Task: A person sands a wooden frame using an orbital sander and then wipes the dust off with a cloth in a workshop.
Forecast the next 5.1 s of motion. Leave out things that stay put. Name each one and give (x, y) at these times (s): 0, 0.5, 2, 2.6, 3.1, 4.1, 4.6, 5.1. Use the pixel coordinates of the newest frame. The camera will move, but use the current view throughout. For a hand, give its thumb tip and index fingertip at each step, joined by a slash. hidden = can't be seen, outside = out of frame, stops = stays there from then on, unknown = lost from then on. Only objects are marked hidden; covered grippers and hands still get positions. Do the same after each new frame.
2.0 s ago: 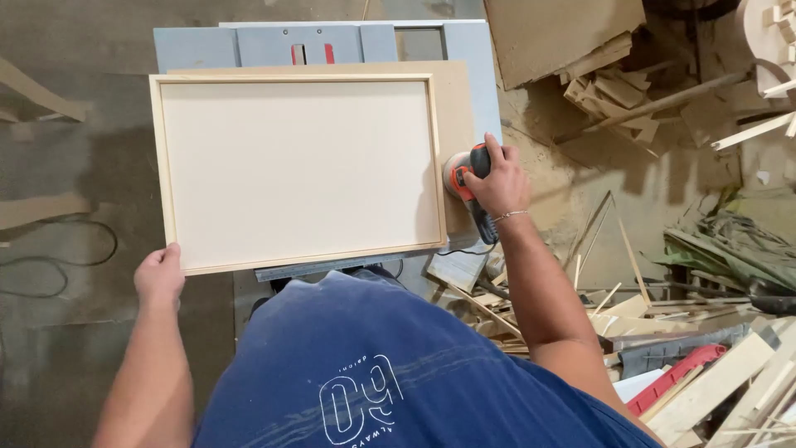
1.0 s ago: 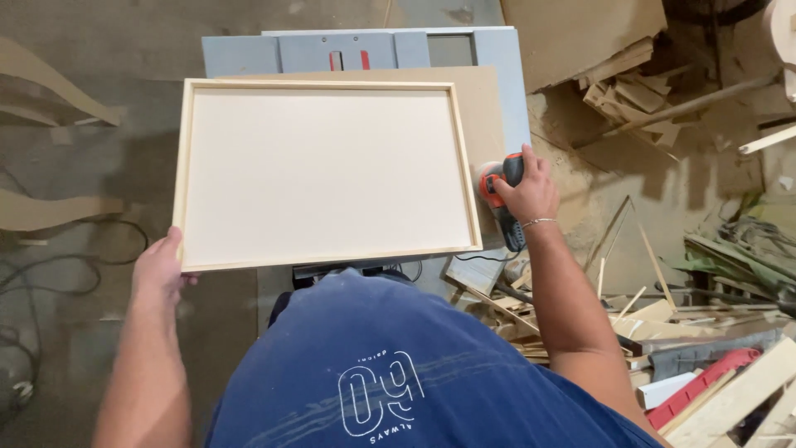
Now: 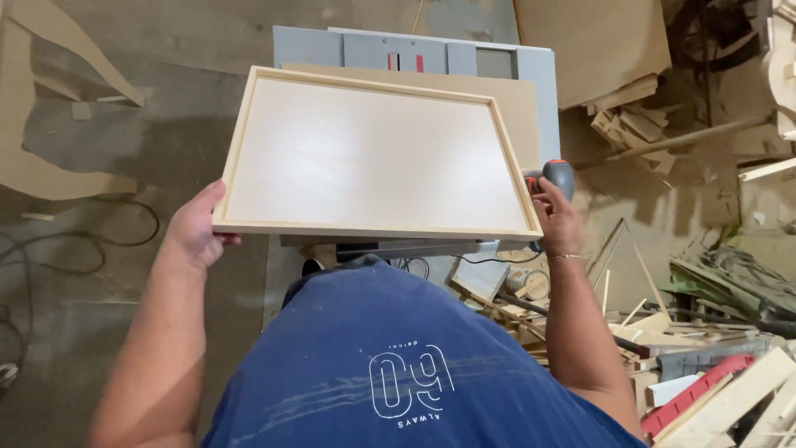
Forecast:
wooden frame with white and brown panel: (376, 153) (384, 153) (372, 152) (379, 146) (367, 156) hidden hidden (359, 161)
left hand: (224, 186)/(233, 182) (111, 128)/(192, 116) (258, 163)/(255, 165) (257, 227)/(262, 229) (180, 265)/(188, 272) outside unknown
right hand: (536, 204)/(541, 180) (633, 162)/(583, 167) (468, 197)/(494, 172) (437, 220)/(459, 187) (279, 209)/(290, 184) outside outside outside

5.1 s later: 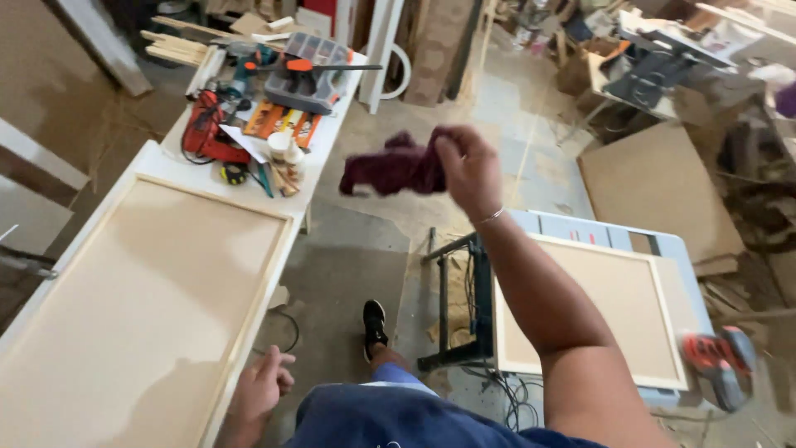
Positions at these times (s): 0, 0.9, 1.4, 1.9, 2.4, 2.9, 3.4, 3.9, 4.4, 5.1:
wooden frame with white and brown panel: (587, 311) (587, 311) (587, 311) (583, 305) (579, 310) (575, 302) (576, 308) (571, 298) stops
maroon cloth: (396, 169) (606, 438) (644, 393) (607, 314) (591, 289) (597, 297) (597, 310) (640, 295) (607, 310) (504, 252)
left hand: (273, 346)/(294, 361) (634, 431)/(631, 419) (589, 376)/(580, 376) (561, 334)/(546, 301) (556, 337)/(539, 303) (555, 335)/(539, 301) (558, 333)/(538, 300) (555, 332)/(538, 299) (549, 331)/(538, 297) (501, 304)/(486, 288)
right hand: (441, 140)/(439, 132) (640, 405)/(598, 375) (670, 395)/(658, 386) (572, 325)/(585, 300) (559, 280)/(559, 265) (567, 290)/(560, 275) (568, 300)/(559, 284) (625, 295)/(629, 284) (592, 320)/(593, 296) (494, 273)/(496, 253)

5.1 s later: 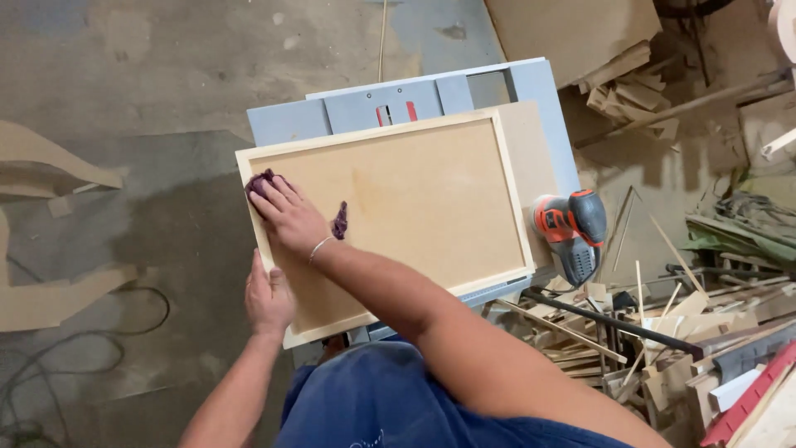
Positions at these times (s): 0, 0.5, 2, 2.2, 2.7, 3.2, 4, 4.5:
wooden frame with white and brown panel: (388, 220) (379, 229) (385, 224) (385, 216) (383, 213) (388, 228) (402, 257) (394, 253)
maroon cloth: (269, 192) (442, 220) (445, 200) (483, 222) (500, 231) (402, 157) (313, 273) (521, 259)
left hand: (274, 275)/(255, 254) (364, 282)/(343, 240) (373, 287)/(353, 240) (373, 287)/(352, 239) (374, 286)/(354, 238) (371, 292)/(352, 243) (298, 301)/(300, 307) (295, 303)/(297, 306)
right hand: (266, 227)/(250, 201) (434, 233)/(435, 211) (442, 208)/(439, 189) (472, 235)/(475, 212) (486, 237)/(501, 213) (388, 162)/(394, 140) (324, 292)/(312, 271) (508, 268)/(521, 250)

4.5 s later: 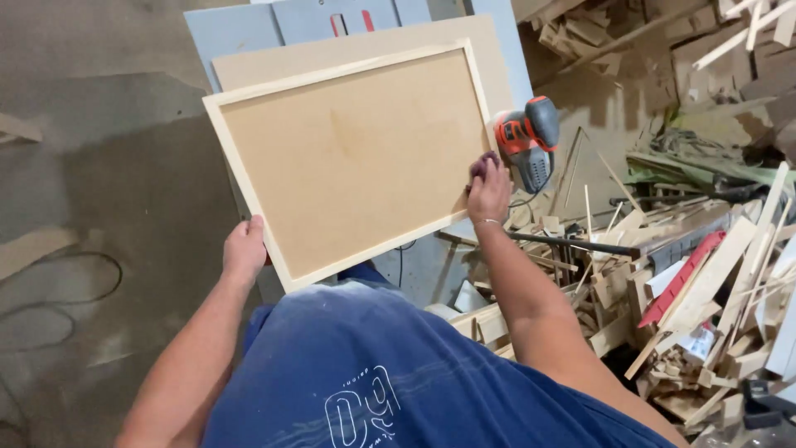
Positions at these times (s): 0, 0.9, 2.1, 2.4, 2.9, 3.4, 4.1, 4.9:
wooden frame with white and brown panel: (358, 162) (359, 164) (317, 203) (315, 182) (354, 141) (365, 141) (368, 139) (364, 133)
maroon cloth: (481, 169) (498, 197) (487, 150) (495, 181) (488, 108) (451, 50) (252, 127) (272, 161)
left hand: (259, 217)/(261, 225) (227, 182)/(232, 195) (122, 182)/(162, 201) (157, 190)/(180, 190) (243, 171)/(238, 166) (258, 184)/(247, 172) (242, 190)/(241, 179) (250, 183)/(245, 174)
right hand: (470, 180)/(482, 160) (501, 163)/(504, 169) (502, 143)/(480, 136) (507, 167)/(499, 164) (504, 65)/(501, 66) (425, 63)/(451, 37) (260, 164)/(235, 140) (285, 172)/(263, 166)

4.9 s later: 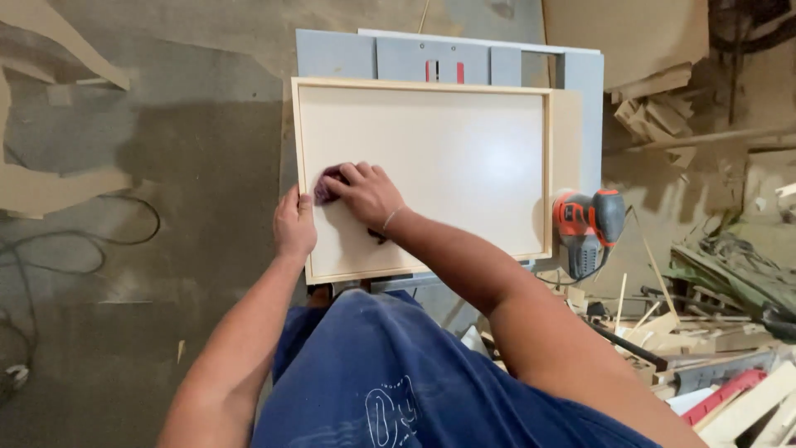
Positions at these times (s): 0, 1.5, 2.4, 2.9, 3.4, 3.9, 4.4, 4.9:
wooden frame with white and brown panel: (425, 178) (417, 177) (410, 172) (412, 172) (415, 175) (425, 168) (422, 169) (414, 178)
maroon cloth: (333, 187) (503, 215) (483, 233) (464, 222) (453, 211) (502, 194) (506, 191) (497, 207)
left hand: (305, 198)/(303, 187) (312, 198)/(306, 193) (307, 197)/(298, 194) (308, 197)/(296, 197) (314, 198)/(297, 202) (316, 198)/(299, 198) (315, 197)/(296, 204) (314, 197)/(294, 203)
right hand: (342, 199)/(323, 189) (469, 236)/(501, 208) (452, 240)/(485, 229) (440, 230)/(466, 211) (454, 216)/(460, 197) (498, 204)/(495, 201) (502, 206)/(498, 203) (499, 212)/(495, 211)

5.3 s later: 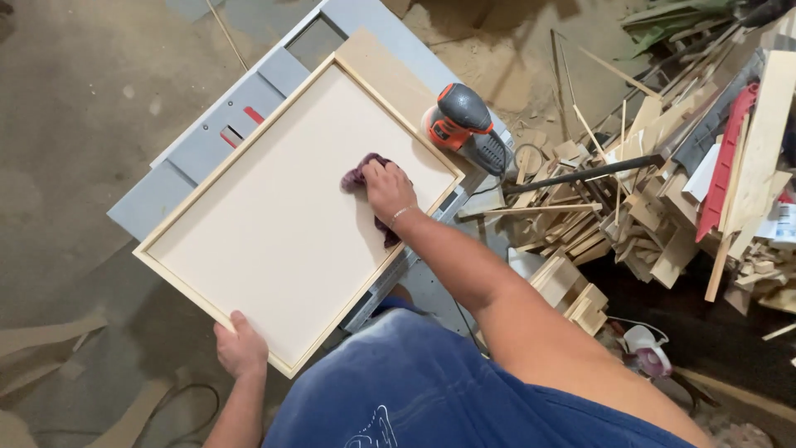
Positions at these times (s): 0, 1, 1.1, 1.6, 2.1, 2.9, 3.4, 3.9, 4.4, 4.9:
wooden frame with white and brown panel: (302, 214) (305, 208) (303, 212) (308, 214) (306, 210) (305, 219) (303, 222) (296, 229) (302, 204) (325, 188)
maroon cloth: (367, 175) (321, 186) (301, 247) (300, 140) (356, 202) (176, 260) (262, 191) (260, 320) (278, 289) (356, 239)
left hand: (231, 314)/(224, 326) (233, 312)/(229, 324) (231, 312)/(228, 325) (232, 317)/(230, 318) (229, 315)/(234, 309) (222, 319)/(238, 315) (228, 318)/(246, 317) (230, 323)/(218, 323) (314, 276)/(281, 268) (413, 221)/(415, 206)
right hand: (374, 184)/(368, 185) (296, 223)/(291, 190) (286, 284)/(270, 255) (280, 170)/(276, 138) (353, 228)/(335, 207) (179, 278)/(165, 272) (246, 190)/(243, 172) (273, 340)/(249, 315) (443, 193)/(455, 172) (446, 186)/(448, 160)

